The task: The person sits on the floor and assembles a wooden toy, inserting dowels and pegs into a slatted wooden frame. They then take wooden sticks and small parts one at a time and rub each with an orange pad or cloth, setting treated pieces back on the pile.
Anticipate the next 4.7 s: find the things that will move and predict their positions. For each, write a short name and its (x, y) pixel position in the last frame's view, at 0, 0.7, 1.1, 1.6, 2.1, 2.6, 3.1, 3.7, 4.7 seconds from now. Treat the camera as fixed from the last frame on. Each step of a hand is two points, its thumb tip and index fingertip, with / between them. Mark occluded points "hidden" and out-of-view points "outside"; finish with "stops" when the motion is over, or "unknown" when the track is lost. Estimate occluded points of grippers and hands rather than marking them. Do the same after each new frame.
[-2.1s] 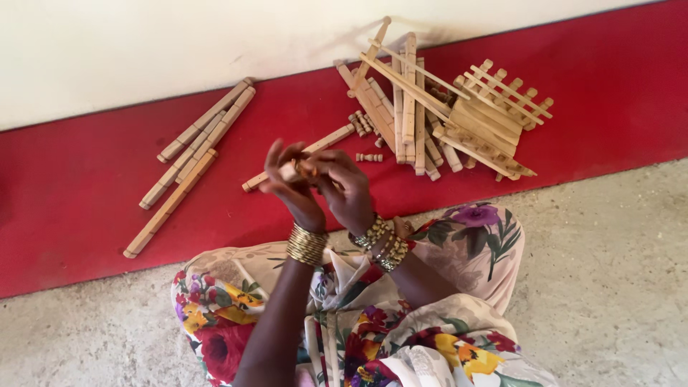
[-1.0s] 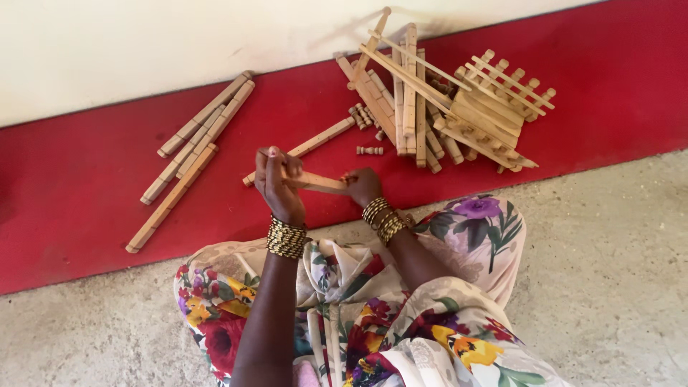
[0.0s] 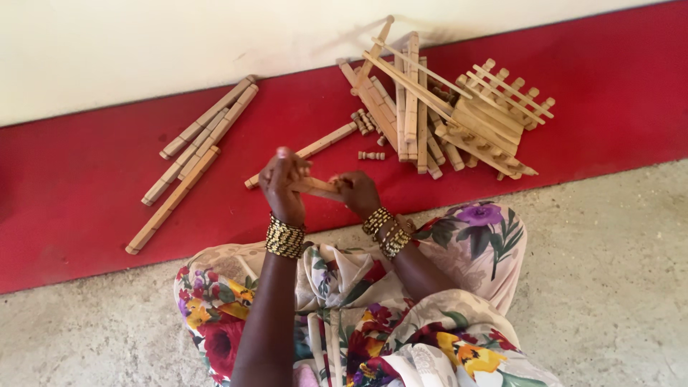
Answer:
grooved wooden stick: (315, 187) (318, 176) (312, 170) (308, 164) (315, 157) (311, 169) (305, 165) (294, 163) (309, 174)
small orange cloth: (337, 183) (355, 188) (326, 167) (317, 153) (318, 154) (335, 178) (320, 170) (305, 167) (334, 186)
left hand: (279, 155)/(290, 176) (278, 140)/(284, 155) (278, 143)/(302, 150) (286, 145)/(310, 141) (295, 146)/(322, 132) (267, 143)/(291, 135) (274, 148)/(297, 146) (270, 144)/(293, 148) (276, 143)/(291, 140)
right hand: (335, 181)/(332, 181) (350, 185)/(347, 186) (338, 172)/(331, 170) (332, 167)/(329, 161) (331, 166)/(329, 154) (337, 179)/(338, 176) (334, 176)/(332, 168) (314, 174)/(310, 157) (327, 181)/(323, 172)

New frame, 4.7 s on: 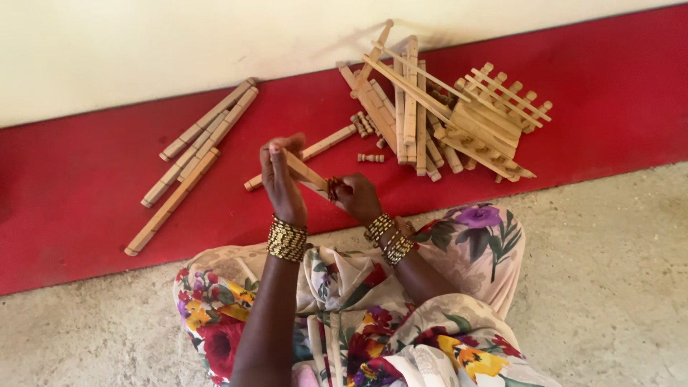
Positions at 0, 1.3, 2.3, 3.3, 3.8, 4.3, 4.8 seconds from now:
grooved wooden stick: (308, 176) (295, 155) (273, 144) (317, 102) (342, 149) (341, 127) (332, 124)
small orange cloth: (333, 188) (316, 163) (325, 180) (325, 199) (359, 86) (315, 161) (309, 161)
left hand: (276, 145)/(291, 142) (305, 147)/(297, 140) (293, 154)/(299, 148) (297, 174)/(321, 161) (317, 213)/(328, 218) (318, 202)/(300, 186) (325, 200)/(300, 187)
right hand: (327, 183)/(322, 174) (332, 170)/(329, 155) (328, 187)/(326, 170) (331, 191)/(330, 181) (349, 101)/(352, 87) (327, 156)/(318, 142) (324, 158)/(315, 143)

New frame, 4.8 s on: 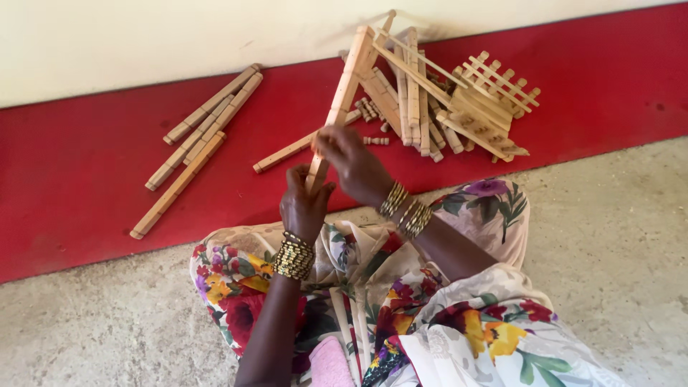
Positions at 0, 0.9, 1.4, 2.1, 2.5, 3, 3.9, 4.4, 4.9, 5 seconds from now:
grooved wooden stick: (340, 108) (336, 113) (360, 124) (335, 105) (356, 104) (325, 150) (314, 155) (318, 156) (291, 145) (292, 147)
small orange cloth: (318, 143) (314, 150) (385, 69) (327, 92) (376, 38) (338, 124) (316, 139) (316, 128) (304, 137) (302, 139)
left hand: (332, 182)/(307, 170) (318, 186)/(303, 170) (328, 187)/(332, 186) (304, 163)/(327, 170) (336, 178)/(330, 173) (329, 143)/(316, 122) (302, 144)/(292, 131) (315, 144)/(300, 127) (286, 138)/(296, 129) (284, 134)/(297, 129)
right hand: (333, 140)/(324, 124) (334, 146)/(313, 134) (384, 76)/(378, 63) (342, 94)/(333, 88) (381, 46)/(380, 39) (347, 123)/(345, 117) (318, 141)/(311, 132) (315, 135)/(309, 128) (311, 152)/(302, 134) (316, 153)/(307, 138)

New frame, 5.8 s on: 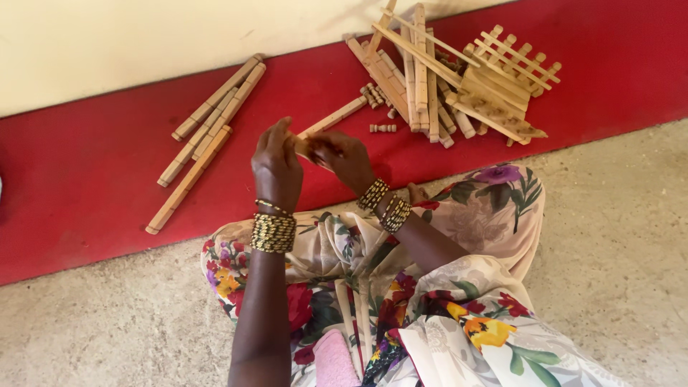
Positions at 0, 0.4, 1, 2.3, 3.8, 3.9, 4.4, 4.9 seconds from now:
grooved wooden stick: (305, 149) (318, 158) (319, 162) (323, 152) (310, 134) (311, 136) (308, 144) (323, 149)
small orange cloth: (315, 149) (340, 163) (356, 174) (328, 146) (311, 125) (313, 125) (320, 148) (346, 161)
left hand: (286, 133)/(284, 119) (302, 134)/(295, 127) (292, 142)/(277, 123) (301, 135)/(291, 116) (310, 136)/(299, 113) (312, 138)/(301, 114) (300, 127)/(290, 120) (305, 129)/(294, 127)
right hand: (323, 150)/(318, 139) (333, 158)/(328, 151) (342, 160)/(333, 161) (330, 151)/(324, 141) (327, 148)/(323, 127) (328, 147)/(325, 126) (326, 164)/(321, 133) (337, 159)/(328, 138)

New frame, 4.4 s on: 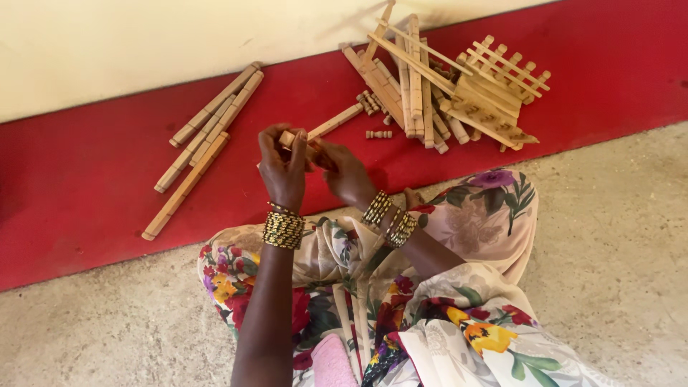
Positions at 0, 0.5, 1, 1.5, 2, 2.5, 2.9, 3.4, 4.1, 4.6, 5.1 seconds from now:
grooved wooden stick: (305, 149) (320, 154) (304, 139) (326, 145) (322, 149) (302, 159) (309, 138) (329, 155) (318, 148) (308, 131) (319, 143)
small orange cloth: (317, 154) (343, 167) (317, 142) (340, 154) (336, 160) (328, 145) (321, 131) (363, 166) (335, 157) (315, 119) (331, 153)
left hand: (298, 133)/(288, 126) (303, 135)/(292, 133) (308, 133)/(299, 125) (319, 131)/(306, 121) (318, 136)/(303, 133) (338, 149)/(343, 125) (309, 141)/(302, 127) (304, 143)/(297, 128) (310, 138)/(296, 130) (315, 131)/(300, 116) (307, 133)/(298, 129)
right hand: (323, 169)/(318, 139) (334, 165)/(325, 144) (333, 152)/(324, 134) (327, 157)/(323, 141) (331, 155)/(325, 135) (333, 157)/(328, 140) (332, 148)/(326, 128) (350, 170)/(345, 143) (333, 149)/(327, 122) (331, 143)/(328, 117) (332, 154)/(327, 125)

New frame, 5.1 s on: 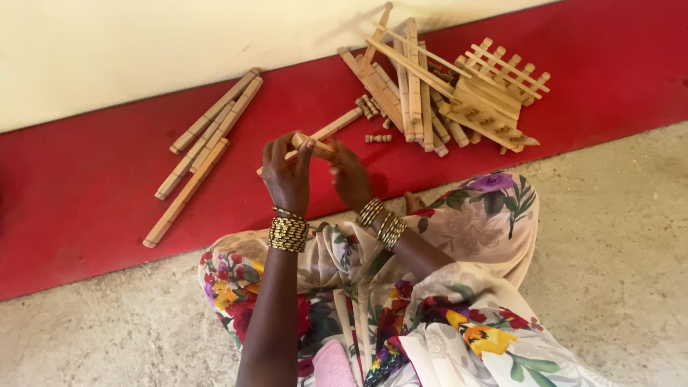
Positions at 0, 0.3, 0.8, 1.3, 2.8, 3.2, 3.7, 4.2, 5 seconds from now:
grooved wooden stick: (318, 148) (301, 144) (322, 153) (310, 153) (278, 99) (341, 141) (389, 115) (395, 94) (395, 94)
small orange cloth: (331, 158) (308, 137) (347, 160) (329, 163) (332, 187) (357, 184) (400, 149) (415, 120) (372, 146)
grooved wooden stick: (317, 137) (317, 137) (317, 137) (317, 137) (317, 137) (317, 137) (317, 137) (317, 137) (331, 126)
left hand: (306, 139)/(297, 134) (300, 140)/(292, 133) (306, 141)/(298, 136) (300, 146)/(289, 136) (304, 149)/(314, 148) (345, 167)/(352, 170) (390, 148)/(403, 153) (329, 157)/(316, 149) (314, 166)/(301, 167)
right hand: (332, 159)/(327, 130) (328, 157)/(320, 131) (343, 162)/(333, 142) (323, 162)/(316, 143) (327, 194)/(325, 189) (340, 186)/(336, 181) (382, 146)/(388, 154) (420, 119)/(416, 102) (371, 145)/(368, 149)

